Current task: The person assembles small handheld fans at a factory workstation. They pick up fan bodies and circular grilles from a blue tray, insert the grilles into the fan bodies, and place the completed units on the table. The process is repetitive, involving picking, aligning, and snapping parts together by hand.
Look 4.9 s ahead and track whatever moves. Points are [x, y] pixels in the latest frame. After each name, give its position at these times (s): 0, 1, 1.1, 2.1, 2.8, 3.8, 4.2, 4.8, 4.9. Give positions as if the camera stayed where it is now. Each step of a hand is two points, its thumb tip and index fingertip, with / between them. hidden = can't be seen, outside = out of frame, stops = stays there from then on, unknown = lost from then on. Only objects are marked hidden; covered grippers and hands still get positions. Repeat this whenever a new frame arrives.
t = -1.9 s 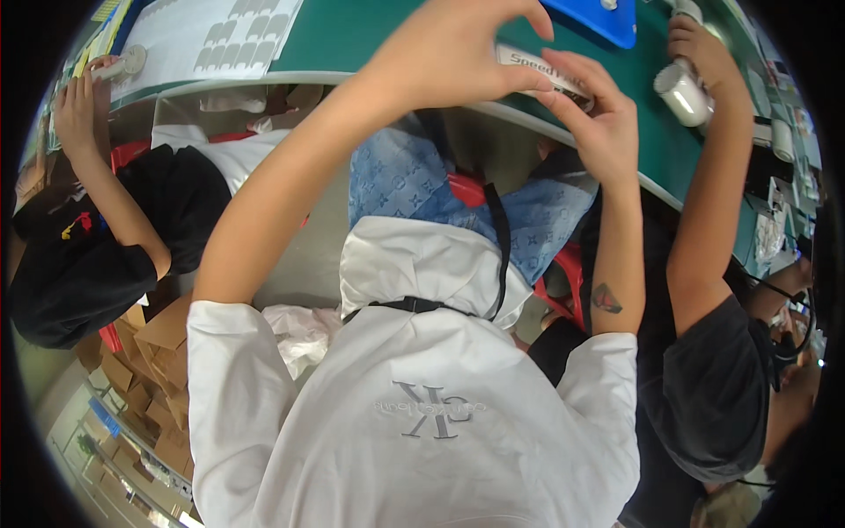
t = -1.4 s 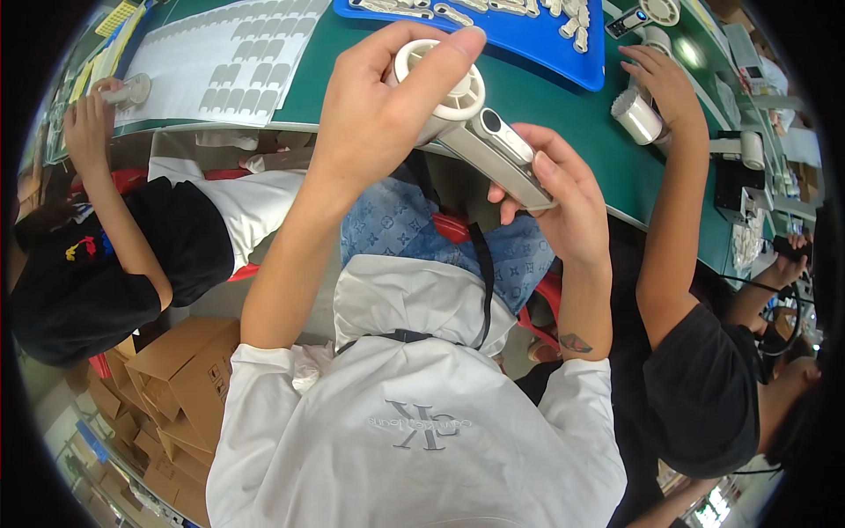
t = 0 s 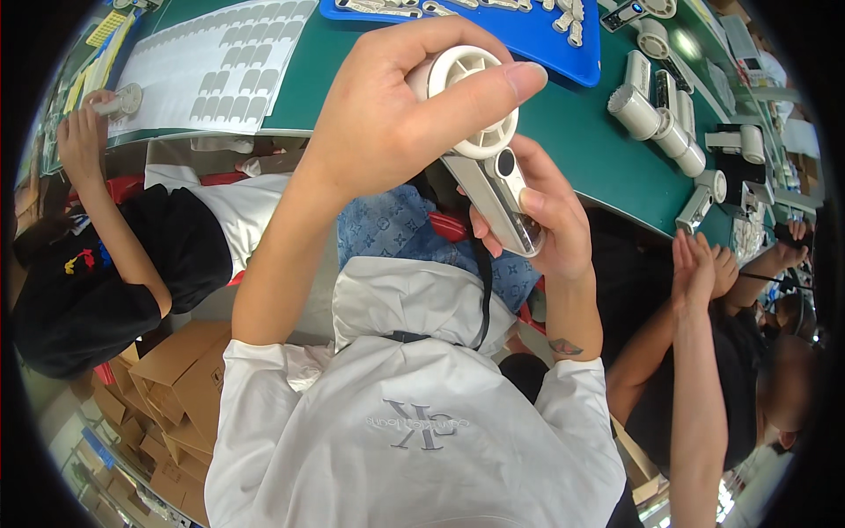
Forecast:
white handheld fan: [478, 143] outside outside outside stops
white handheld fan: [635, 100] [635, 100] [635, 100] [522, 90] [513, 81] [525, 86] [510, 92] stops
small white button panel: hidden hidden hidden hidden hidden [613, 127] [596, 123] [662, 299] [634, 198]
left hand: [498, 80]/[511, 76] [428, 2]/outside outside [408, 0]/outside outside [502, 113]/[532, 69] [485, 116]/[507, 75] [482, 108]/[494, 73] [483, 109]/[497, 74]
right hand: [521, 191]/[477, 136] [491, 141]/[506, 64] [494, 142]/[508, 64] [451, 110]/[461, 63] [507, 95]/[530, 46] [618, 139]/[596, 102] [597, 151]/[595, 112] [634, 313]/[647, 257] [616, 219]/[646, 179]

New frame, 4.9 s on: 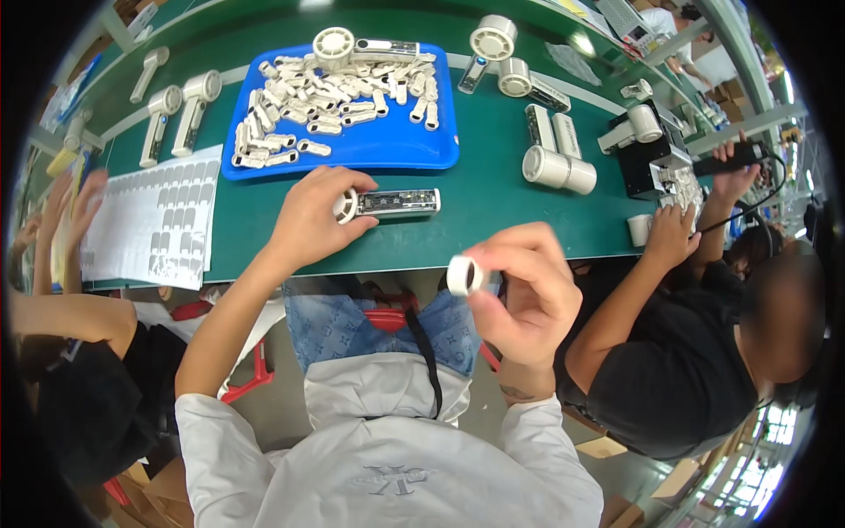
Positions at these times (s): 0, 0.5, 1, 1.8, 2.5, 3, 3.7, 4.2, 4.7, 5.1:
white handheld fan: [380, 203] [380, 204] [374, 204] [390, 234] [390, 235] [389, 230] [363, 184] [341, 187] [348, 190] [349, 192]
small white button panel: [466, 276] [452, 226] [388, 194] [399, 242] [403, 240] [403, 237] [387, 203] [363, 212] stops
left hand: [365, 224]/[368, 189] [363, 223]/[369, 185] [370, 219]/[375, 188] [384, 252]/[380, 224] [397, 242]/[385, 216] [395, 244]/[390, 214] [391, 232]/[371, 189] [360, 236]/[346, 189] [361, 230]/[350, 193] [365, 241]/[353, 197]
right hand: [461, 297]/[467, 259] [458, 239]/[461, 211] [402, 204]/[394, 187] [412, 247]/[394, 206] [414, 242]/[397, 208] [414, 240]/[402, 206] [398, 240]/[381, 193] [373, 256]/[359, 201] stops

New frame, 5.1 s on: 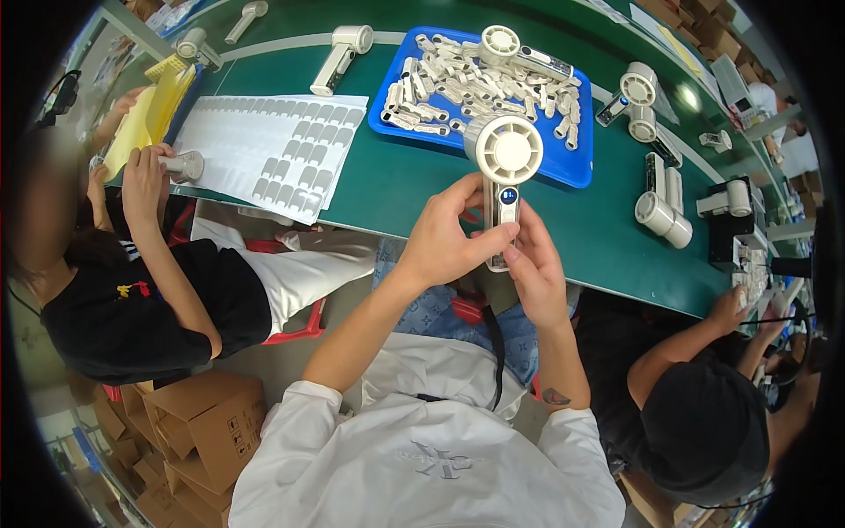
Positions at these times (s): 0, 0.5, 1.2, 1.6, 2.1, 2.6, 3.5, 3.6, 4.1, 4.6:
white handheld fan: [503, 182] [466, 135] [277, 59] stops
white handheld fan: [654, 197] [654, 197] [650, 194] [539, 218] [514, 192] [499, 193] [589, 209] [589, 209] [522, 198] [507, 197]
small white button panel: [507, 209] [479, 161] hidden hidden hidden hidden hidden hidden hidden hidden
small white button panel: hidden hidden hidden hidden hidden hidden [611, 336] [598, 320] [561, 216] [518, 197]
left hand: [509, 230]/[503, 187] [478, 182]/[463, 138] [276, 80]/[263, 70] [471, 104]/[476, 91] [498, 115]/[498, 111] [492, 124]/[495, 117] [605, 354]/[639, 323] [598, 329]/[628, 299] [491, 163]/[505, 128] [494, 206]/[510, 183]
right hand: [503, 250]/[506, 197] [501, 259]/[508, 196] [635, 225]/[657, 194] [520, 238]/[525, 182] [530, 219]/[531, 188] [530, 198]/[525, 182] [595, 356]/[635, 337] [595, 326]/[630, 314] [565, 234]/[572, 215] [527, 209]/[526, 195]

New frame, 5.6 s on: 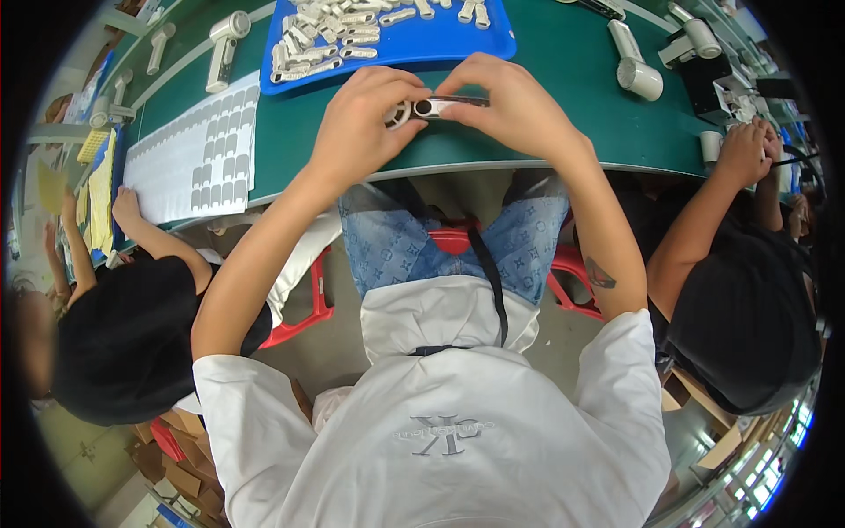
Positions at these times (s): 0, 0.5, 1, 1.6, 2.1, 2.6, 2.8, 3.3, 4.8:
white handheld fan: [425, 110] [437, 138] [438, 134] [435, 118] [366, 67] [180, 62] [188, 72] [180, 87] [180, 87]
white handheld fan: [635, 66] [635, 66] [635, 66] [635, 66] [635, 66] [635, 66] [636, 66] [463, 89] [416, 78]
small white button panel: [436, 107] [448, 150] [449, 147] [455, 122] [397, 88] hidden hidden hidden hidden
left hand: [422, 124]/[421, 95] [438, 155]/[432, 122] [439, 153]/[434, 118] [434, 132]/[429, 68] [394, 94]/[372, 63] [193, 69]/[177, 73] [196, 82]/[182, 83] [375, 32]/[374, 19] [517, 161]/[547, 107]
right hand: [450, 110]/[446, 91] [455, 157]/[442, 117] [459, 153]/[447, 112] [462, 142]/[456, 111] [404, 97]/[392, 56] [594, 66]/[617, 37] [626, 86]/[650, 67] [471, 126]/[424, 70] [567, 159]/[553, 131]

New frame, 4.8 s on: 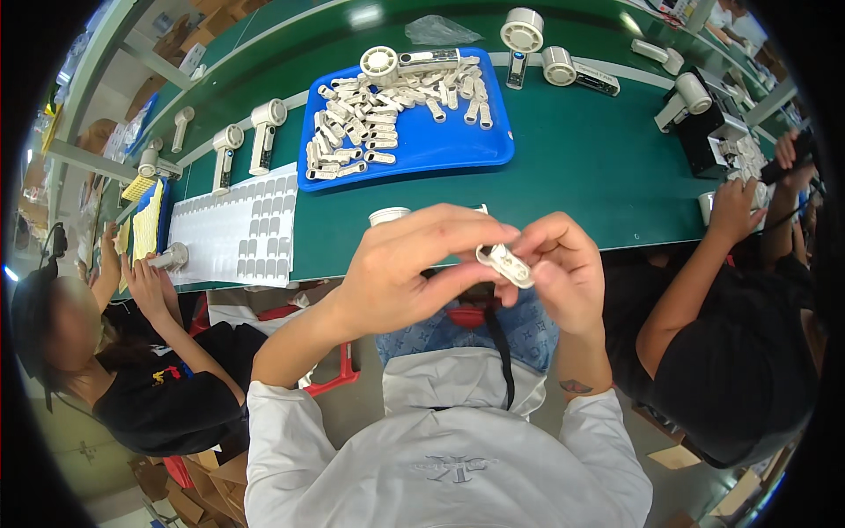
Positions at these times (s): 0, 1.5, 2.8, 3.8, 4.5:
white handheld fan: [412, 216] [423, 211] [421, 238] [431, 249] [405, 264]
small white button panel: [506, 264] [466, 173] [451, 222] [457, 244] [455, 249]
left hand: [490, 274]/[507, 234] [425, 223]/[421, 191] [434, 235]/[437, 212] [454, 249]/[449, 217] [441, 254]/[440, 220]
right hand: [531, 267]/[521, 244] [471, 186]/[468, 171] [458, 230]/[457, 208] [471, 250]/[460, 211] [472, 258]/[460, 222]

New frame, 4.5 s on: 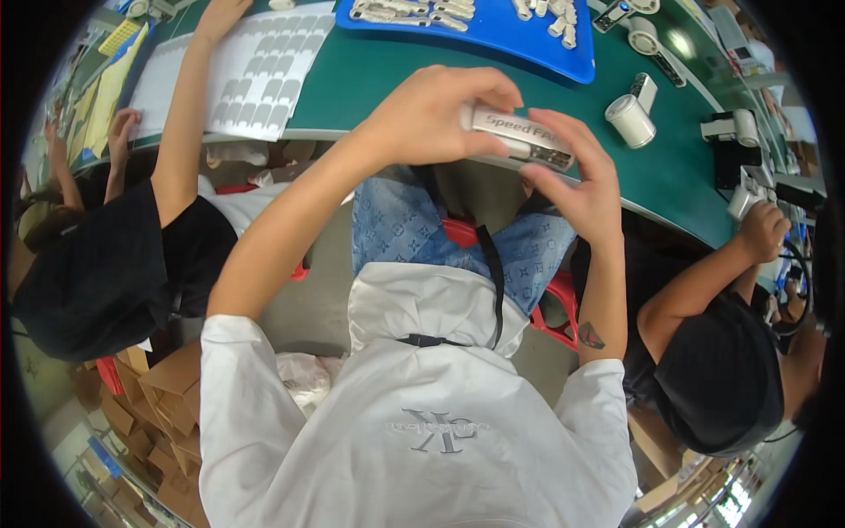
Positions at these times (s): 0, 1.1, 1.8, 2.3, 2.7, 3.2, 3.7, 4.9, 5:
white handheld fan: [499, 129] [461, 100] outside outside outside outside stops
white handheld fan: [634, 112] [634, 112] [634, 112] [634, 112] [634, 112] [641, 120] [508, 110] [507, 106] [508, 98]
small white button panel: [516, 148] [504, 136] [448, 61] [427, 63] outside hidden hidden hidden hidden
small white button panel: hidden hidden hidden hidden hidden hidden [545, 33] [565, 104] [551, 94]
left hand: [498, 147]/[511, 109] [354, 6]/[429, 15] [452, 90]/[430, 48] [431, 76]/[420, 31] outside outside [544, 47]/[543, 32] [466, 127]/[489, 72] [474, 105]/[487, 61]
right hand: [529, 165]/[534, 121] [523, 145]/[508, 112] [476, 88]/[459, 63] [445, 107]/[449, 55] [603, 135]/[624, 102] [620, 142]/[654, 106] [439, 116]/[463, 67] [574, 114]/[568, 98] [559, 105]/[551, 90]

